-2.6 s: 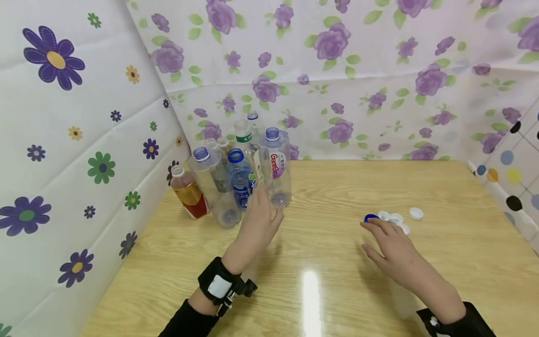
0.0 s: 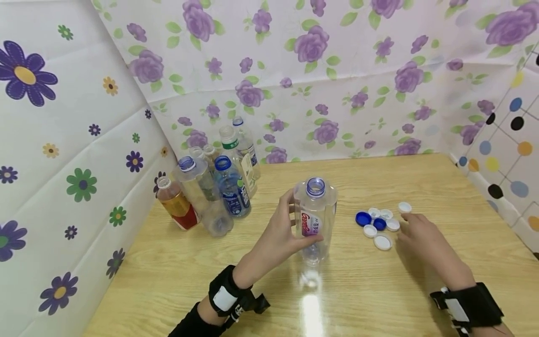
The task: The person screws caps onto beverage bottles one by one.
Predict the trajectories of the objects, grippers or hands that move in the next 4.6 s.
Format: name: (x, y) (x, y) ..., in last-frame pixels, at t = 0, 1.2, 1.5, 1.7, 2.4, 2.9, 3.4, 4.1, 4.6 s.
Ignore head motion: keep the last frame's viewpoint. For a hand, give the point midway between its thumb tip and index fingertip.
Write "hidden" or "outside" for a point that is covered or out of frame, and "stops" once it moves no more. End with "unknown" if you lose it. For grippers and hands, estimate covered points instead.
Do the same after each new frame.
white bottle cap: (393, 225) (382, 209) (375, 206) (369, 205) (326, 181) (315, 185) stops
right hand: (394, 222) (373, 209) (368, 207) (364, 209) (324, 191) (311, 191) (310, 191) (308, 191) (309, 184)

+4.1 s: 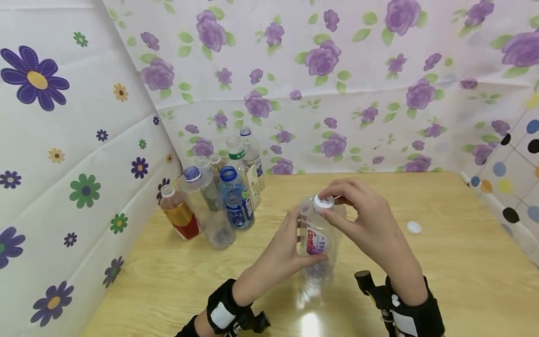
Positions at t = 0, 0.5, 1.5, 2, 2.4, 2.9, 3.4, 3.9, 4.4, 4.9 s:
clear Ganten bottle with red and purple label: (320, 241) (321, 238) (320, 238) (320, 237) (325, 239) (325, 237) (319, 193) (326, 157) stops
white bottle cap: (323, 201) (325, 198) (322, 197) (322, 197) (329, 202) (324, 201) (320, 158) (328, 123) stops
left hand: (314, 227) (316, 226) (316, 228) (315, 226) (322, 230) (321, 229) (314, 185) (320, 149) (318, 150) (226, 168)
right hand: (316, 206) (318, 199) (313, 201) (313, 199) (320, 204) (320, 203) (362, 189) (392, 189) (405, 196) (393, 210)

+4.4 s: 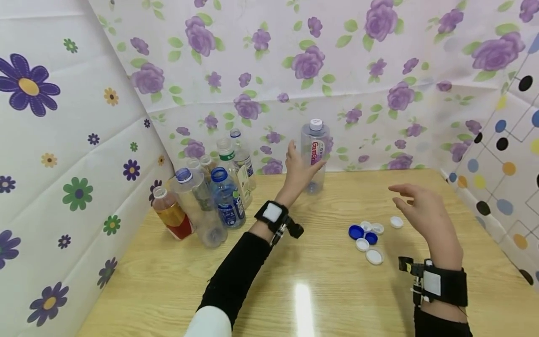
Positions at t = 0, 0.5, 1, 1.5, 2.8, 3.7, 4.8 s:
clear unlabeled bottle: (200, 209) (200, 209) (200, 209) (199, 207) (230, 206) (284, 206) (295, 201)
white bottle cap: (362, 244) (362, 244) (362, 244) (362, 244) (362, 244) hidden (358, 231)
left hand: (304, 151) (214, 169) (187, 186) (184, 186) (217, 182) (275, 184) (289, 179)
right hand: (385, 193) (375, 206) (365, 210) (359, 212) (354, 223) (349, 240) (349, 228)

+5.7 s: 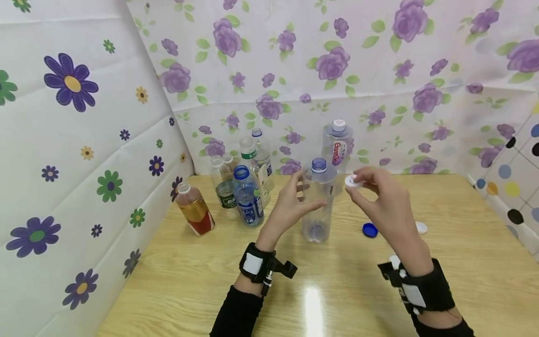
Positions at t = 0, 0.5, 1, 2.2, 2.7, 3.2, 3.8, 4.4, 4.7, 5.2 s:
white bottle cap: (353, 181) (322, 161) (319, 163) (319, 165) stops
right hand: (346, 186) (318, 166) (312, 165) stops

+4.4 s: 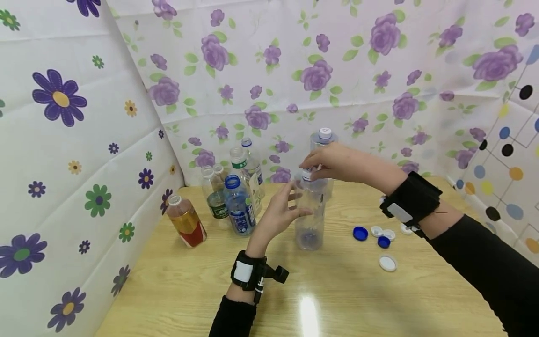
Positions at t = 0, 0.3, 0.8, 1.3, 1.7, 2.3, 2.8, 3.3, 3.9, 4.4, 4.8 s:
clear unlabeled bottle: (310, 210) (310, 210) (309, 210) (310, 210) (310, 210) (310, 210) (300, 189) (296, 159) (307, 161) stops
white bottle cap: (308, 174) (308, 174) (308, 173) (308, 174) (308, 174) (310, 173) (294, 152) (295, 128) (306, 129) stops
left hand: (303, 194) (302, 194) (302, 195) (302, 194) (301, 194) (302, 195) (290, 175) (290, 148) (299, 151) (236, 165) (165, 191)
right hand: (302, 173) (302, 173) (302, 174) (303, 174) (302, 174) (333, 204) (328, 220) (337, 216) (337, 217) (337, 217) (350, 215)

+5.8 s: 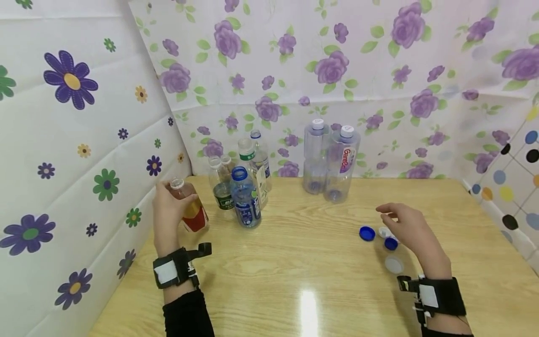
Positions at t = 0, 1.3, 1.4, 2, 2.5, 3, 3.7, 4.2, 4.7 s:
tea bottle with red and gold label: (190, 206) (308, 212) (317, 216) (327, 229) stops
white bottle cap: (399, 236) (399, 236) (399, 236) (399, 236) (396, 238) (398, 223) (343, 202) (334, 203) (332, 202)
left hand: (183, 188) (305, 193) (318, 200) (331, 213) stops
right hand: (371, 211) (376, 215) (380, 218) (391, 232) (387, 236) (384, 220) (337, 204) (328, 205) (325, 204)

